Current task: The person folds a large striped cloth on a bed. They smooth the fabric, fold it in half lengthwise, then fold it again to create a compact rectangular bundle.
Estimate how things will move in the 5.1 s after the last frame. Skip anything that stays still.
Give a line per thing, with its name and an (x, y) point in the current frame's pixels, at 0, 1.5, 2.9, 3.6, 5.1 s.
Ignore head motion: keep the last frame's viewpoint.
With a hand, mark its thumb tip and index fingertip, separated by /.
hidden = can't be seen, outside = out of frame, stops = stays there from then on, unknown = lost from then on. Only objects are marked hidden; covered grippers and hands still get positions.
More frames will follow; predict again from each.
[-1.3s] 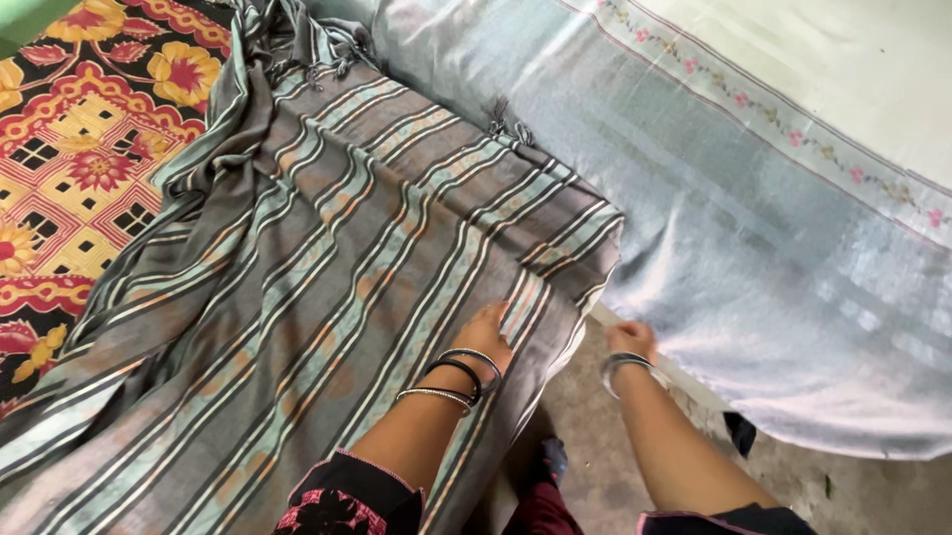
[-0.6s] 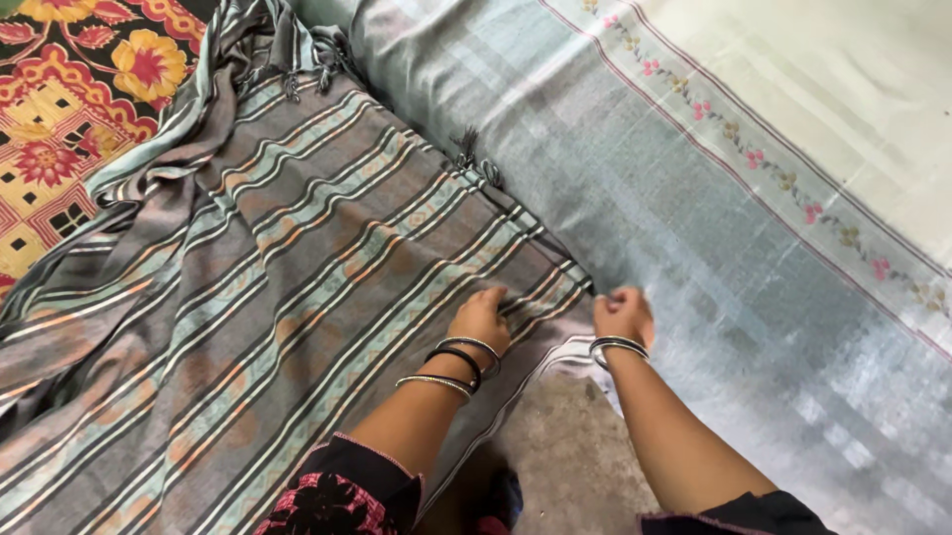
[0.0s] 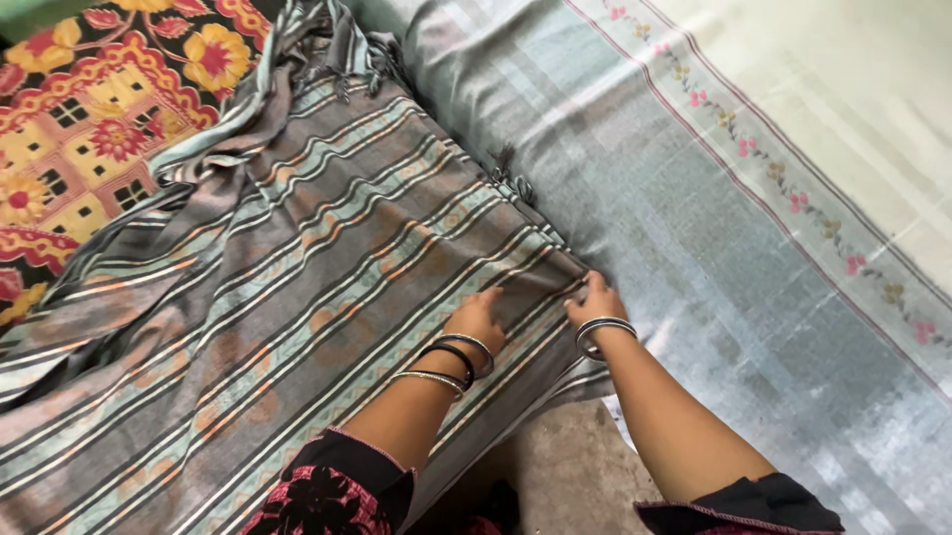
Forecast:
grey striped cloth with tassels: (268, 312) outside (234, 298) (298, 270) (317, 250)
left hand: (495, 325)/(498, 289) outside (161, 211)/(123, 173) (237, 215)/(213, 213) (338, 167)/(320, 139)
right hand: (568, 301)/(589, 273) (3, 368)/(34, 334) (185, 119)/(187, 103) (276, 175)/(266, 130) (446, 130)/(459, 116)

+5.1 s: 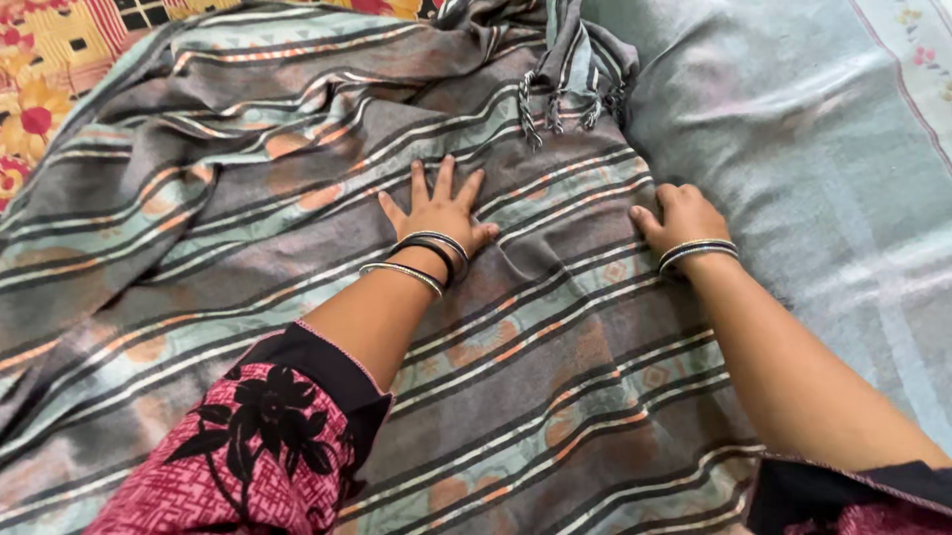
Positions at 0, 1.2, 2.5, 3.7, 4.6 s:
grey striped cloth with tassels: (416, 320) (450, 334) (453, 262) (370, 160) (427, 121)
left hand: (494, 229)/(478, 176) (582, 214)/(592, 164) (547, 150)/(512, 77) (523, 82)/(475, 29) (501, 6)/outside
right hand: (644, 211)/(663, 193) (601, 192)/(634, 159) (561, 124)/(582, 93) (540, 33)/(553, 4) outside

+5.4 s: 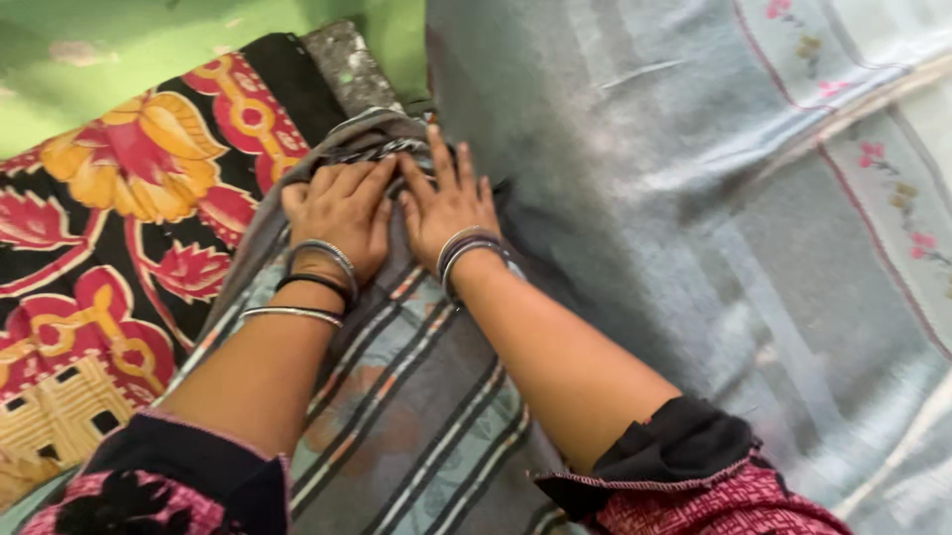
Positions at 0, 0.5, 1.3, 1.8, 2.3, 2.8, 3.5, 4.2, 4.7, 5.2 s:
grey striped cloth with tassels: (387, 401) (396, 349) (409, 327) (374, 347) (370, 343) (287, 356) (279, 325) (267, 310) (260, 331) (257, 317)
left hand: (385, 206)/(386, 160) (361, 181)/(328, 120) (381, 178)/(338, 136) (367, 182)/(341, 158) (356, 170)/(349, 162) (234, 187)/(246, 221) (48, 139)/(16, 150) (176, 164)/(72, 133) (126, 152)/(53, 100) (123, 156)/(71, 102)
right hand: (401, 200)/(404, 156) (381, 131)/(371, 112) (442, 138)/(453, 140) (373, 166)/(378, 141) (374, 168)/(379, 143) (344, 165)/(357, 108) (338, 157)/(373, 99) (338, 156)/(373, 101) (127, 135)/(102, 61) (136, 123)/(155, 117)

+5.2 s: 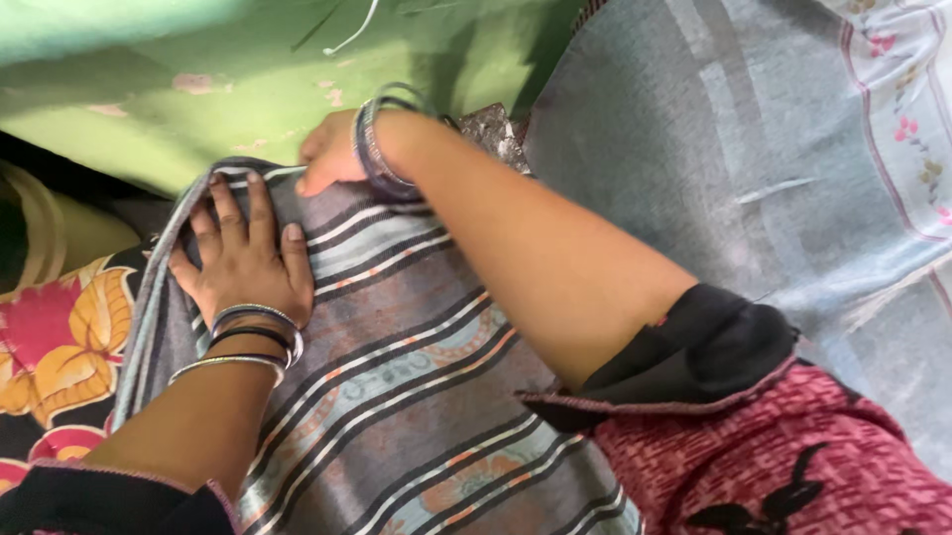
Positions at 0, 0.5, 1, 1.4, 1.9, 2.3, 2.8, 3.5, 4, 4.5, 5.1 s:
grey striped cloth with tassels: (394, 386) (388, 376) (419, 368) (429, 351) (450, 314) (450, 316) (433, 325) (433, 322) (435, 321) (433, 327) (427, 329)
left hand: (294, 230)/(252, 175) (317, 230)/(280, 176) (376, 187)/(343, 142) (373, 178)/(341, 129) (423, 166)/(372, 121) (406, 168)/(376, 130) (409, 167)/(374, 130) (442, 177)/(371, 127) (423, 168)/(369, 129) (439, 178)/(371, 129) (431, 177)/(367, 127)
right hand: (304, 195)/(308, 181) (340, 149)/(365, 140) (349, 137)/(370, 137) (348, 138)/(367, 135) (463, 89)/(468, 74) (445, 170)/(438, 121) (431, 183)/(422, 131) (507, 121)/(515, 130) (493, 94)/(508, 102) (509, 109)/(518, 115) (456, 117)/(464, 89)

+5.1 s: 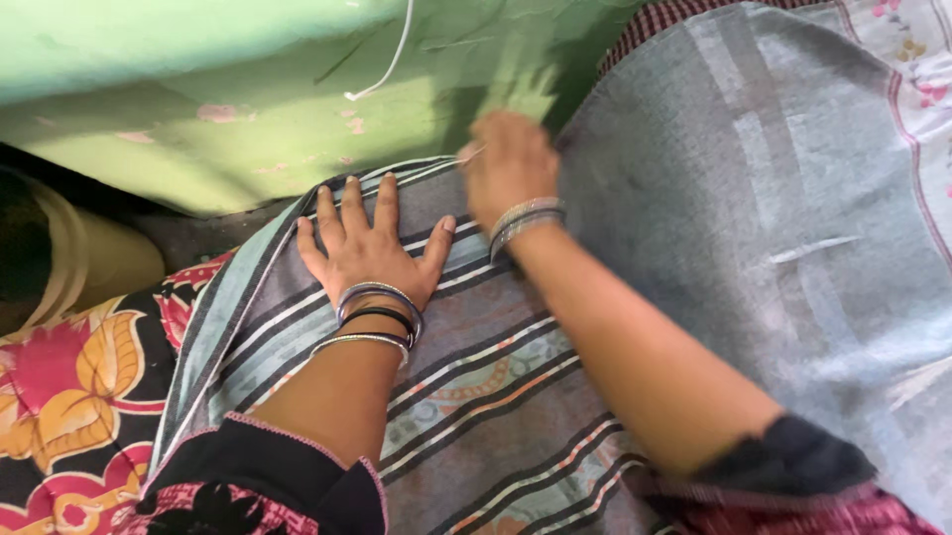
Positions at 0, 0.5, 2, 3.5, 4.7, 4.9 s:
grey striped cloth with tassels: (439, 379) (446, 388) (424, 394) (344, 448) (247, 480) (223, 483)
left hand: (449, 225)/(386, 173) (447, 221)/(391, 176) (391, 213)/(367, 185) (240, 355)/(221, 309) outside (24, 353)/outside
right hand: (478, 160)/(487, 132) (489, 185)/(501, 133) (374, 216)/(362, 185) (235, 313)/(221, 265) (212, 330)/(210, 256) (209, 330)/(205, 256)

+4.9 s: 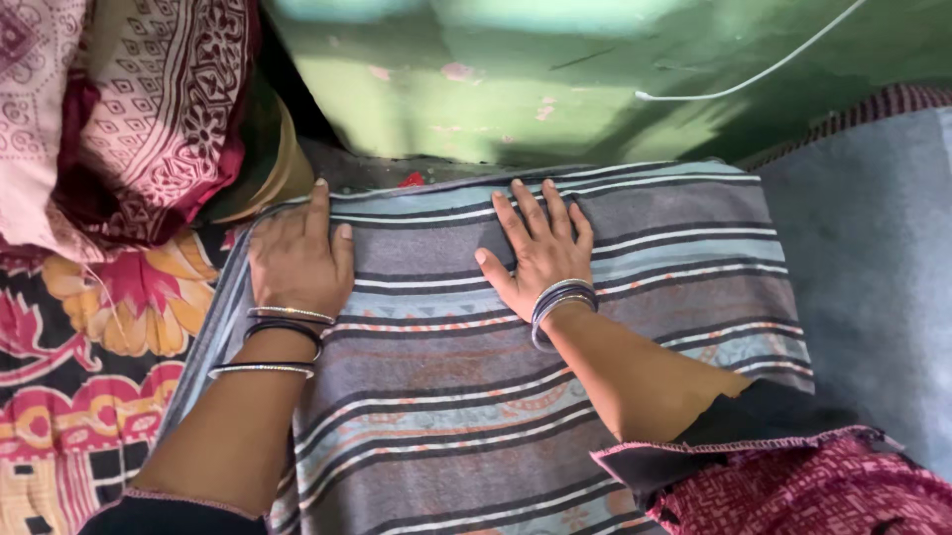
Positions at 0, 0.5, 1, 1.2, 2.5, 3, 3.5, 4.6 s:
grey striped cloth with tassels: (469, 379) (467, 380) (465, 381) (490, 351) (379, 415) (360, 409) (334, 393) (309, 399)
left hand: (346, 230)/(322, 198) (358, 233)/(326, 226) (355, 234)/(327, 220) (349, 232)/(331, 216) (290, 232)/(271, 209) (175, 306)/(200, 281) (136, 198)/(121, 172) (214, 238)/(162, 208)
right hand: (484, 254)/(500, 193) (484, 256)/(502, 199) (449, 185)/(473, 210) (365, 208)/(376, 198) (310, 215)/(347, 205) (283, 236)/(346, 219) (288, 234)/(352, 217) (289, 222)/(346, 219)

